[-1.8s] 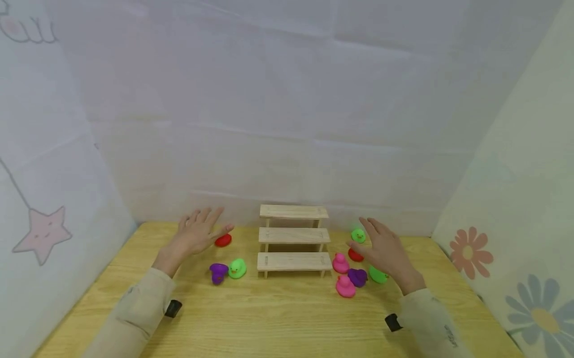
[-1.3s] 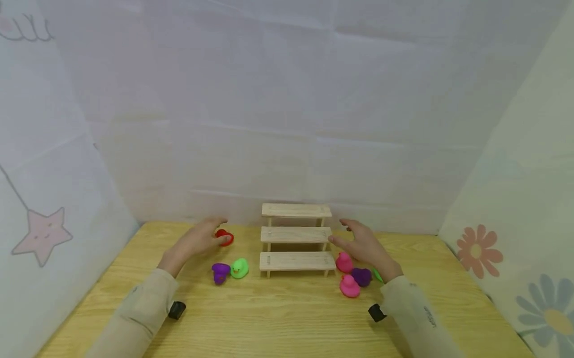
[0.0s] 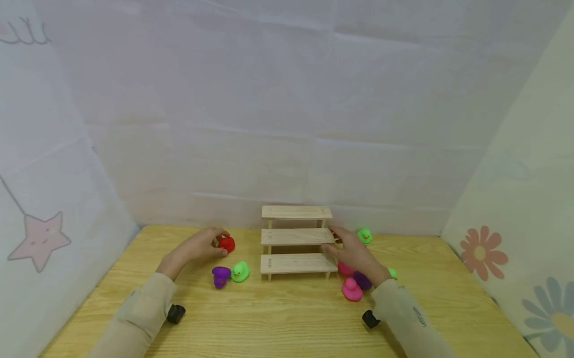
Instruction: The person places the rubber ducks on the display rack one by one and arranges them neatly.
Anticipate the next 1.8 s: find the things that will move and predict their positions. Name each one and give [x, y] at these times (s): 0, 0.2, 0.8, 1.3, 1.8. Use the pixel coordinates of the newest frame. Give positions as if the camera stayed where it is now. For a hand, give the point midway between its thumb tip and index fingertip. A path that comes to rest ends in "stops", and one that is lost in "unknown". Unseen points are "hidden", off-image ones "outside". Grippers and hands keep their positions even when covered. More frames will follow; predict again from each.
red rubber duck: [227, 244] [227, 244] [228, 236] [235, 217] [247, 209]
left hand: [221, 245] [221, 245] [221, 240] [229, 220] [239, 210]

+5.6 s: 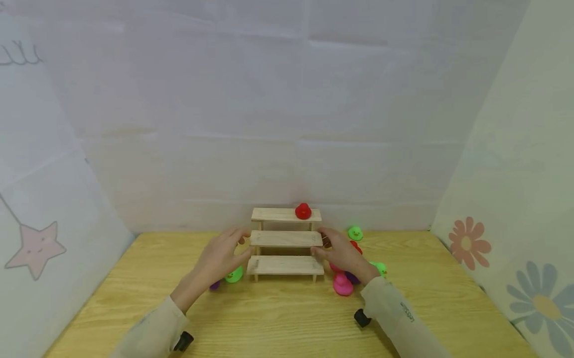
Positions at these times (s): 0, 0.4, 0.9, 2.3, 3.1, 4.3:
green rubber duck: [234, 275] [234, 275] [234, 273] [233, 255] [239, 232] [284, 210]
left hand: [245, 242] [233, 260] [229, 275] [229, 256] [235, 233] [279, 212]

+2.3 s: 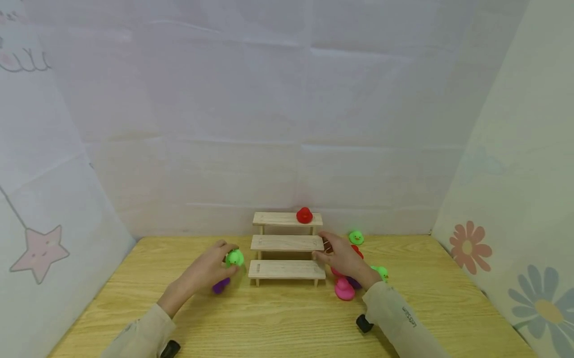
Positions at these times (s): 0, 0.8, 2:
green rubber duck: [235, 259] [241, 235] [285, 213]
left hand: [231, 259] [237, 236] [280, 216]

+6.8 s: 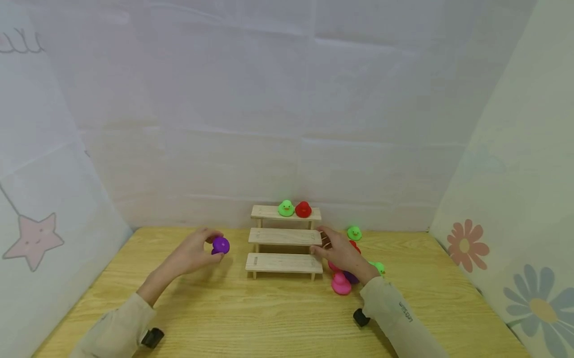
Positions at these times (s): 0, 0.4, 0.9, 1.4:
purple rubber duck: [221, 246] [226, 236] [238, 229] [251, 216]
left hand: [215, 247] [221, 238] [236, 229] [249, 217]

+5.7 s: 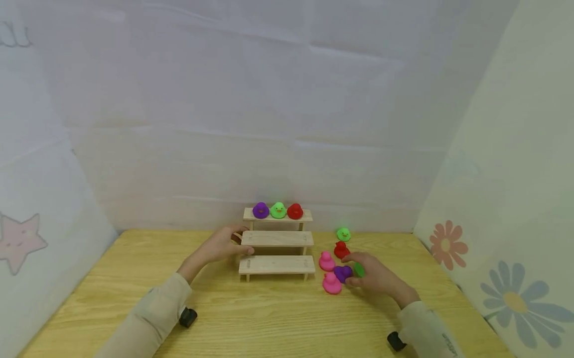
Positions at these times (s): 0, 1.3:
purple rubber duck: [343, 272] [343, 261]

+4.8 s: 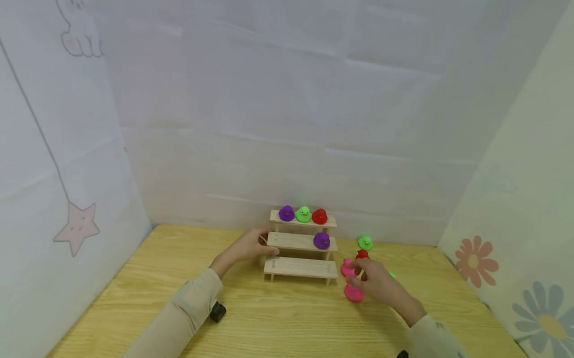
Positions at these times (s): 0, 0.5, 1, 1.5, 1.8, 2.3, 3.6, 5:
pink rubber duck: [353, 292] [352, 291] [353, 288] [355, 288] [355, 287] [351, 282] [310, 250] [301, 239]
right hand: [339, 274] [344, 290] [341, 289] [342, 289] [343, 288] [340, 282] [298, 253] [292, 240]

